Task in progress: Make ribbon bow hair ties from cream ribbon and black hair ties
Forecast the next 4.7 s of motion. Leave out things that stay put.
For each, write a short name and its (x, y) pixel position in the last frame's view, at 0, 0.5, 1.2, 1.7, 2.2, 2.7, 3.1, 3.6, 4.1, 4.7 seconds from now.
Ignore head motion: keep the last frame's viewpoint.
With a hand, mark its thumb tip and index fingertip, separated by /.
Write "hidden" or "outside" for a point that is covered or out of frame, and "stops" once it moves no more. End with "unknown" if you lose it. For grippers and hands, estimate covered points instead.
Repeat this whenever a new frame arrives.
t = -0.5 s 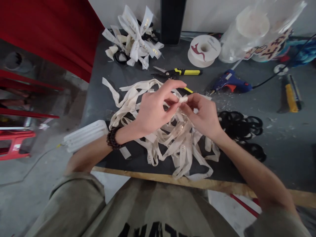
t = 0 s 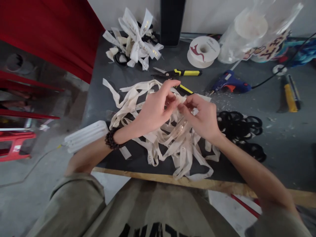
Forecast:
left hand: (176, 102)/(182, 86) (177, 105)/(178, 78) (180, 106)/(179, 71) (180, 104)/(175, 67) (172, 102)/(183, 66) (181, 105)/(184, 65) (184, 103)/(187, 65) (182, 103)/(181, 75) (180, 111)/(185, 83) (183, 105)/(187, 81)
right hand: (180, 105)/(184, 109) (180, 105)/(183, 108) (181, 104)/(184, 107) (182, 103)/(186, 106) (182, 102)/(184, 108) (179, 104)/(182, 101) (178, 106)/(180, 107) (181, 103)/(183, 105) (181, 104)/(183, 99) (183, 100)/(183, 99)

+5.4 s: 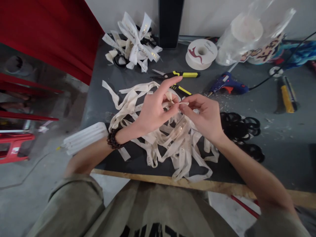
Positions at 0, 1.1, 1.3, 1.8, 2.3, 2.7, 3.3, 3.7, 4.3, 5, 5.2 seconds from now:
right hand: (179, 105)/(180, 105) (178, 106)/(181, 105) (180, 105)/(181, 104) (181, 104)/(182, 103) (184, 101)/(184, 101) (185, 100)/(184, 98) (177, 109)/(183, 94) (176, 110)/(185, 94) (180, 107)/(183, 97) (181, 108)/(179, 108) (183, 107)/(182, 109)

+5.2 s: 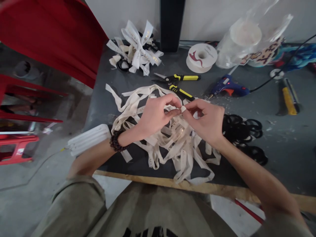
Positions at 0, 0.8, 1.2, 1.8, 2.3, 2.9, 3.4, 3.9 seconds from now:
left hand: (178, 110)/(180, 109) (176, 109)/(174, 111) (180, 113)/(173, 108) (185, 114)/(177, 106) (177, 111)/(180, 106) (178, 112)/(186, 99) (181, 112)/(183, 106) (180, 116)/(184, 107)
right hand: (184, 109)/(183, 111) (185, 109)/(184, 112) (183, 112)/(183, 113) (186, 110)/(182, 108) (187, 109)/(185, 107) (188, 108)/(184, 106) (183, 107)/(184, 109) (178, 112)/(182, 115)

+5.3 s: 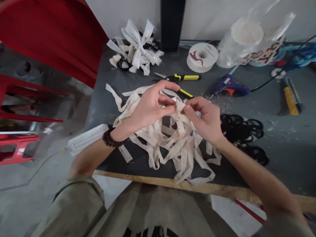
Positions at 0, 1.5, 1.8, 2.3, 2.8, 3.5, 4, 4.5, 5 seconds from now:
cream ribbon bow: (180, 107) (182, 105) (182, 105) (184, 103) (186, 103) (184, 104) (186, 103) (183, 104) (186, 104)
left hand: (176, 109)/(180, 90) (182, 109)/(180, 94) (180, 106)/(180, 74) (180, 105)/(179, 102) (181, 107)/(185, 107) (187, 112)/(181, 110) (185, 111)/(183, 103) (187, 112)/(176, 109) (188, 112)/(183, 106)

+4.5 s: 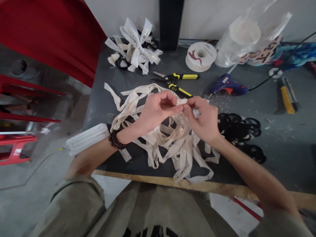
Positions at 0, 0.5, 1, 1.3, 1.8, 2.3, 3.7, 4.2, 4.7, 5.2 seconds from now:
cream ribbon bow: (182, 103) (185, 103) (185, 103) (183, 102) (183, 102) (186, 100) (184, 97) (184, 95) (185, 97) (182, 98)
left hand: (186, 111)/(175, 107) (187, 111)/(182, 105) (188, 113)/(179, 111) (185, 110)/(174, 109) (183, 104)/(176, 102) (184, 101)/(177, 108) (185, 106)/(181, 107) (183, 104)/(181, 105) (183, 107)/(181, 108) (183, 108)/(182, 106)
right hand: (184, 105)/(184, 109) (185, 105)/(186, 109) (186, 105)/(187, 110) (185, 106)/(187, 110) (180, 109)/(193, 90) (182, 107)/(195, 89) (187, 105)/(196, 83) (190, 108)/(202, 100) (186, 107)/(202, 87) (186, 105)/(193, 88)

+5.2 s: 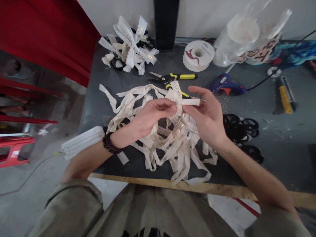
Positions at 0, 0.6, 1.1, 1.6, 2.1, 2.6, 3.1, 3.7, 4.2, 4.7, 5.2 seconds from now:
left hand: (180, 111)/(178, 109) (181, 108)/(179, 110) (176, 104)/(174, 102) (177, 104)/(175, 102) (179, 108)/(179, 105) (177, 108)/(177, 109) (181, 110)/(179, 110) (178, 105)/(176, 112) (180, 109)/(176, 113) (176, 109)/(173, 115) (178, 104)/(177, 111)
right hand: (182, 108)/(189, 90) (187, 106)/(198, 95) (181, 107)/(180, 105) (181, 108)/(181, 107) (177, 109)/(178, 109) (179, 108)/(181, 108) (178, 110)/(181, 108) (173, 115)/(181, 115) (180, 106)/(182, 105) (175, 111)/(185, 96) (178, 108)/(188, 94)

